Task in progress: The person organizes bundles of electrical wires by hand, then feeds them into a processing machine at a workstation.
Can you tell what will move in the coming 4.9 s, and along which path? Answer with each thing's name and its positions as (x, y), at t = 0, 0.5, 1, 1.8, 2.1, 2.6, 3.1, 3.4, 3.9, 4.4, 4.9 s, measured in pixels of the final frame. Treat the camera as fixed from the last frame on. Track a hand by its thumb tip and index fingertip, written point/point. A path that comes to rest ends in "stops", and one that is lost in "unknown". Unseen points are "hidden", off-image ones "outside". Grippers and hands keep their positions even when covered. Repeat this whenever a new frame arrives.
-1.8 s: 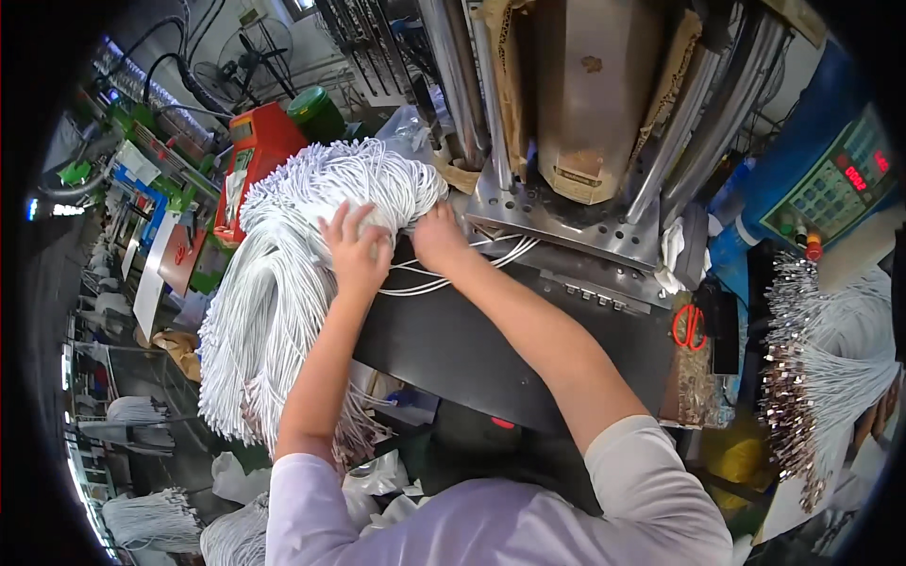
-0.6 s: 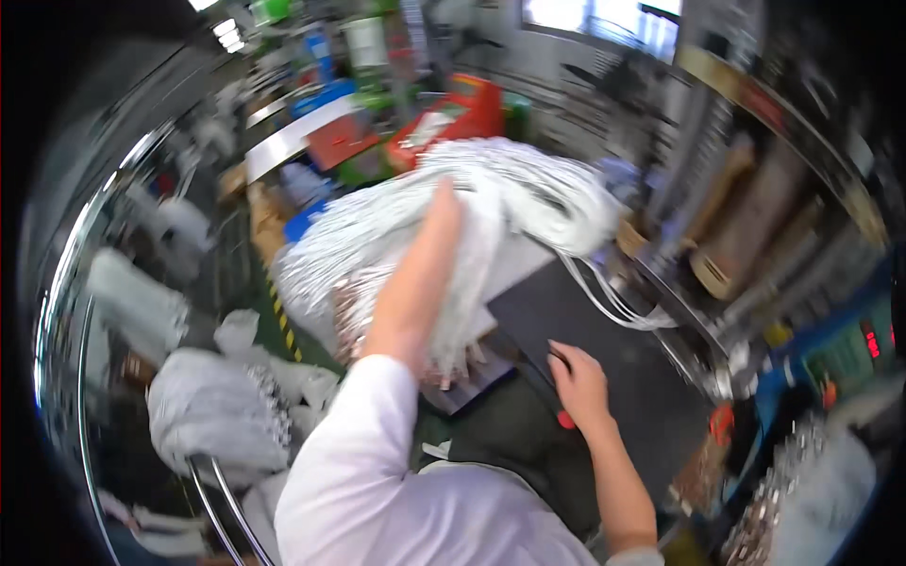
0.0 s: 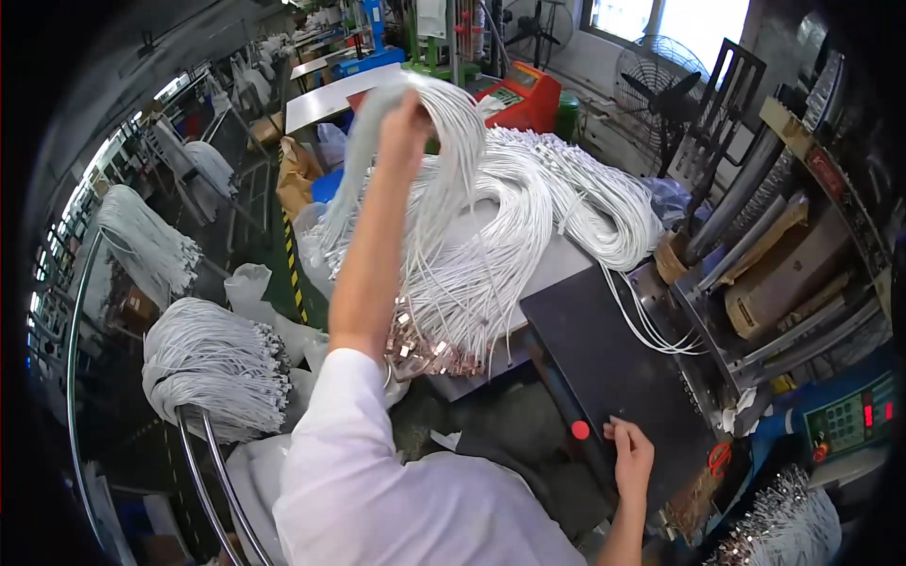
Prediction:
tied bundle of white USB cables: (425, 96) (66, 187) (746, 186) (599, 325) (625, 358) (651, 365) (659, 369) (632, 387) (631, 390) (624, 412) (624, 412)
set of four white cables: hidden hidden hidden hidden hidden hidden hidden hidden hidden (693, 379) (668, 387)
right hand: (619, 426)/(614, 417) (791, 301)/(750, 200) (650, 484)/(597, 424) (580, 455)/(567, 452) (629, 451)/(603, 448) (662, 437)/(693, 414) (657, 438)/(696, 415) (647, 454)/(664, 437) (663, 433)/(682, 426) (707, 413)/(715, 401) (674, 415)/(676, 419)

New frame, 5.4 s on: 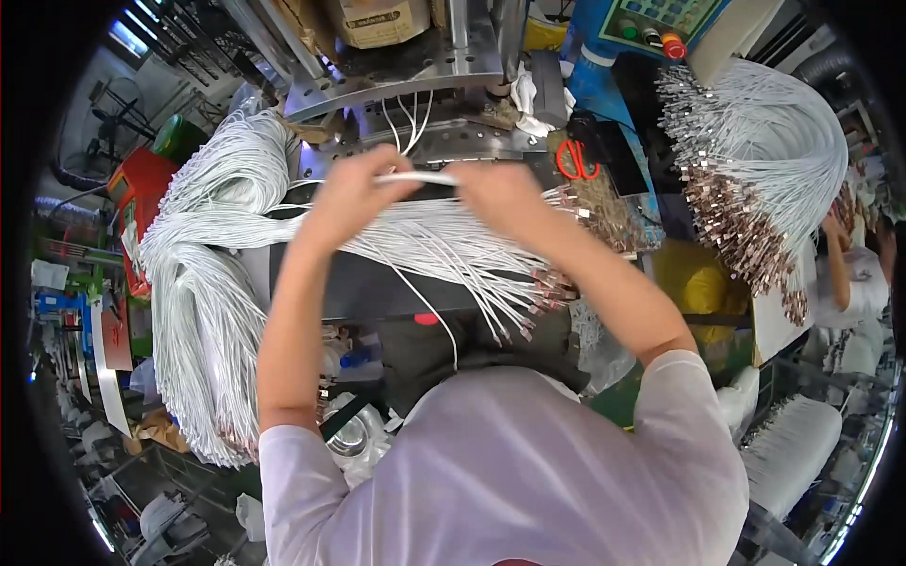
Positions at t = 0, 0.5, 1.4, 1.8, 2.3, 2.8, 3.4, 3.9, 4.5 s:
set of four white cables: (425, 177) (432, 265) (436, 236) (437, 232) (437, 236) (441, 236) stops
metal connector jig bar: (453, 164) (453, 164) (468, 152) (468, 150) (462, 158) stops
left hand: (408, 179)/(394, 177) (464, 227)/(475, 234) (475, 181)/(476, 194) (471, 186)/(473, 199) (461, 191)/(456, 202) (453, 175)/(455, 188) stops
right hand: (471, 181)/(471, 171) (473, 155)/(457, 149) (490, 155)/(476, 158) (489, 160)/(476, 157) (480, 175)/(474, 166) (480, 172)/(483, 159) (480, 179)/(481, 167) stops

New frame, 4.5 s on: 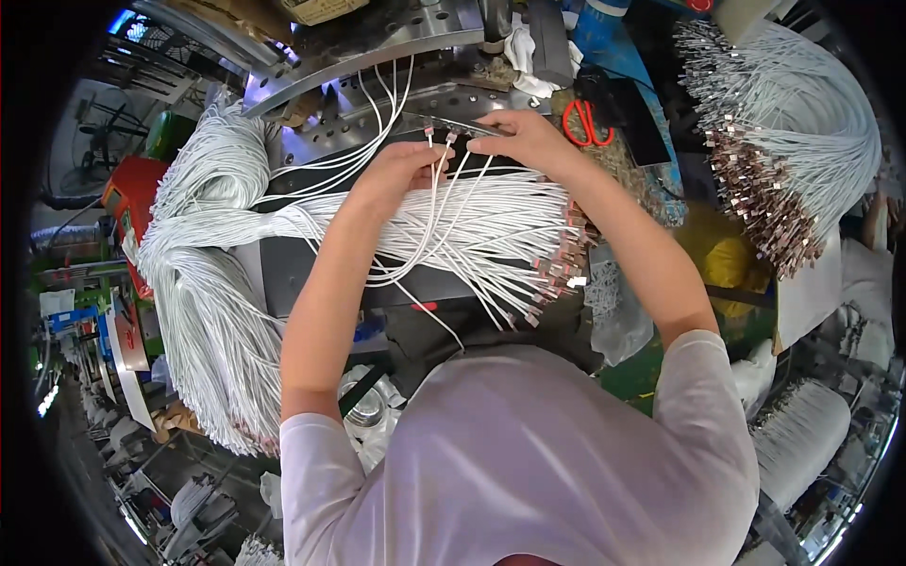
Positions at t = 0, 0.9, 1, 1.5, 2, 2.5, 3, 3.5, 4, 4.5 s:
set of four white cables: (378, 141) (378, 141) (378, 141) (378, 141) (288, 178) hidden hidden hidden hidden hidden
set of four white cables: (439, 216) (434, 219) (430, 220) (443, 239) (445, 242) (445, 242) (447, 185) (423, 150) (413, 137) (410, 134)
metal connector jig bar: (460, 126) (472, 120) (471, 122) (463, 147) (452, 146) (452, 146) (435, 140) hidden hidden hidden
metal connector jig bar: hidden hidden hidden hidden hidden (385, 97) (463, 108) stops
white plastic molding runner: hidden hidden hidden hidden hidden (410, 111) (454, 139) stops
left hand: (441, 149)/(451, 158) (429, 142)/(440, 154) (430, 145)/(441, 160) (432, 159)/(427, 180) (414, 77)/(400, 85) (151, 158)/(149, 166) (460, 201)/(449, 190) (425, 88)/(411, 101) (385, 86)/(380, 58) (379, 91)/(370, 72)
right hand: (472, 148)/(472, 132) (475, 147)/(478, 130) (472, 141)/(478, 126) (476, 151)/(478, 145) (410, 38)/(419, 23) (432, 75)/(448, 52) (494, 135)/(486, 121) (416, 28)/(423, 13) (390, 87)/(399, 54) (423, 81)/(421, 64)

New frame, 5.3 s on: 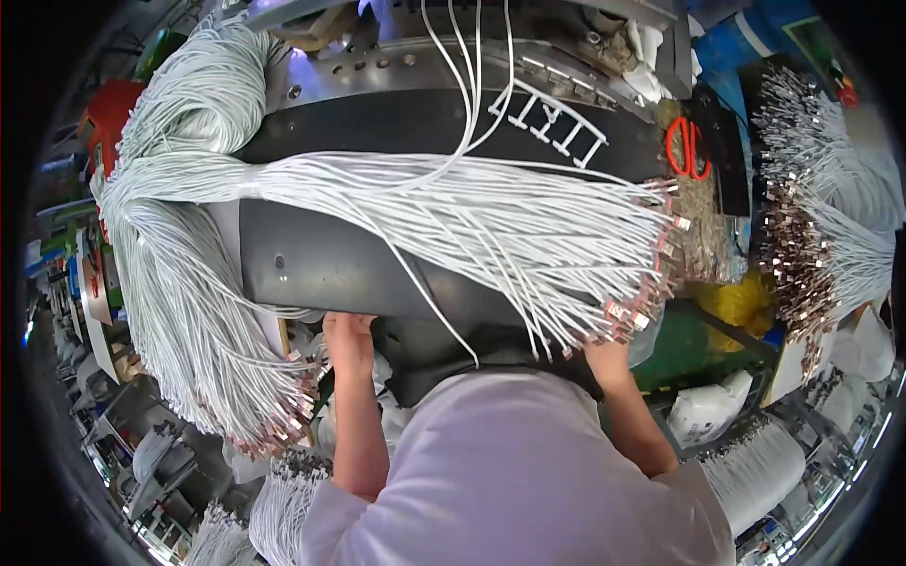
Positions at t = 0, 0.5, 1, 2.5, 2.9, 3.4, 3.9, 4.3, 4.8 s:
set of four white cables: hidden hidden hidden (490, 98) (472, 111) (568, 195) (512, 236) (502, 197) (501, 209)
metal connector jig bar: (566, 82) (566, 82) (566, 82) (566, 82) (566, 82) (566, 82) (566, 82) (546, 71) (542, 90)
left hand: (343, 298)/(352, 295) (345, 296)/(350, 290) (426, 344)/(436, 329) (394, 100)/(405, 77) (333, 124)/(336, 124) (518, 213)/(487, 240) (568, 134)/(580, 146) (534, 120)/(540, 115) (558, 155)/(546, 158)
right hand: (582, 326)/(593, 304) (571, 325)/(577, 299) (694, 279)/(670, 281) (551, 166)/(567, 93) (569, 185)/(564, 146) (642, 162)/(635, 143) (588, 121)/(569, 108) (603, 115)/(602, 85) (581, 108)/(557, 98)

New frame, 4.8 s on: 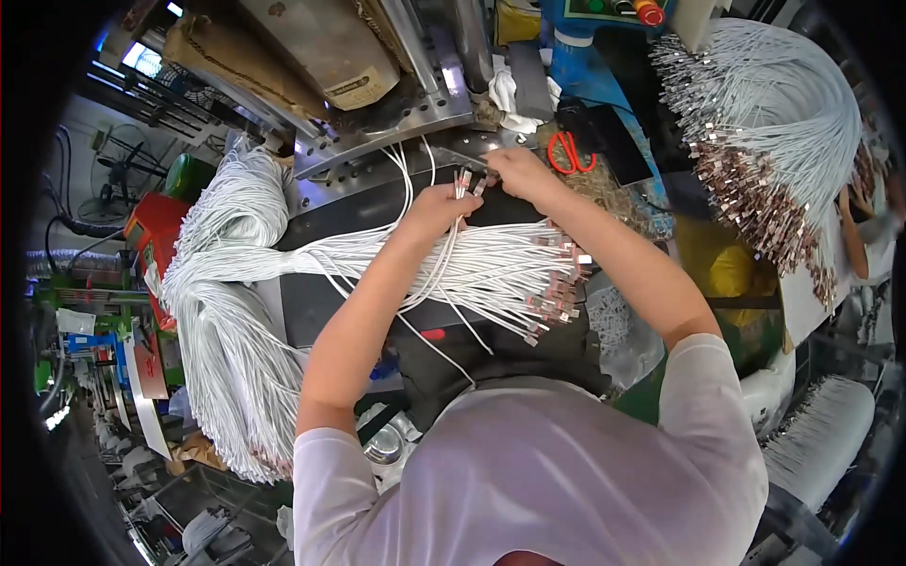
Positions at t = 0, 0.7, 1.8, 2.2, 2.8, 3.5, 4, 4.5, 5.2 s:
set of four white cables: (409, 177) (409, 177) (409, 177) (409, 177) (412, 198) (206, 181) hidden hidden hidden
set of four white cables: (447, 248) (450, 245) (457, 249) (458, 251) (442, 250) (442, 250) (442, 250) (385, 181) (408, 187)
metal connector jig bar: (464, 160) (458, 161) (477, 171) (477, 176) (479, 184) (479, 184) (479, 184) hidden hidden
left hand: (480, 201)/(476, 206) (469, 187)/(472, 198) (455, 186)/(463, 201) (455, 190)/(466, 210) (419, 125)/(403, 133) (167, 179)/(167, 175) (442, 261)/(440, 247) (431, 204)/(415, 210) (387, 160)/(380, 149)
right hand: (490, 161)/(477, 162) (483, 168)/(478, 160) (484, 193)/(487, 177) (489, 196)/(491, 184) (441, 88)/(433, 78) (414, 81)/(421, 74) (518, 180)/(504, 158) (419, 90)/(415, 77) (394, 142)/(391, 101)

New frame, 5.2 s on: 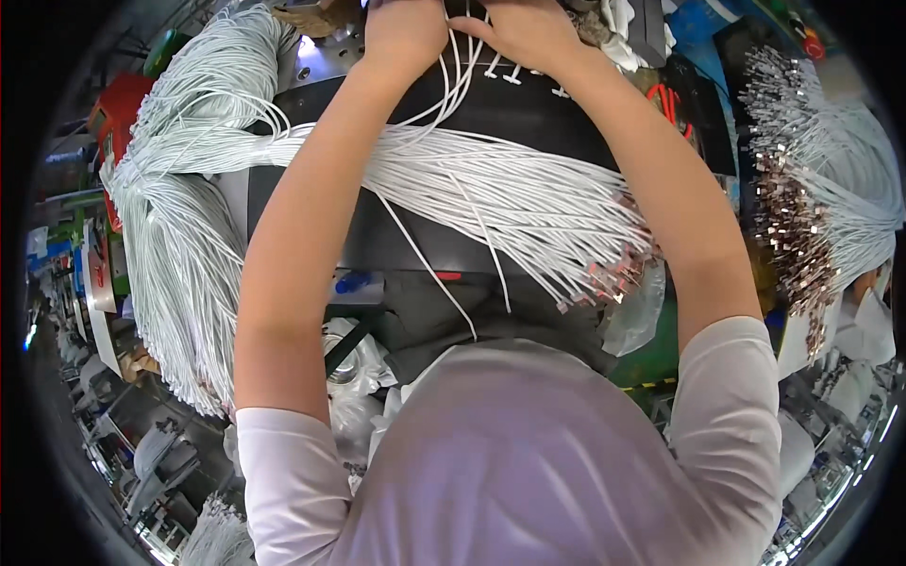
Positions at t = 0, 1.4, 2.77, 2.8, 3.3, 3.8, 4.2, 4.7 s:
set of four white cables: hidden hidden hidden hidden (469, 89) (484, 100) (502, 95) (480, 94)
white plastic molding runner: (521, 74) (521, 74) (706, 274) (699, 278) hidden hidden hidden hidden
left hand: (427, 41)/(420, 28) (337, 270)/(350, 265) (393, 151)/(382, 111) (381, 147)/(370, 112) (377, 117)/(359, 103) (407, 125)/(403, 121) (408, 95)/(398, 87) (399, 109)/(397, 114)
right hand: (456, 17)/outside (565, 300)/(573, 269) (720, 250)/(694, 259) (721, 263)/(696, 269) (668, 281)/(672, 276) (572, 92)/(566, 58) (605, 103)/(598, 68) (567, 123)/(564, 95)

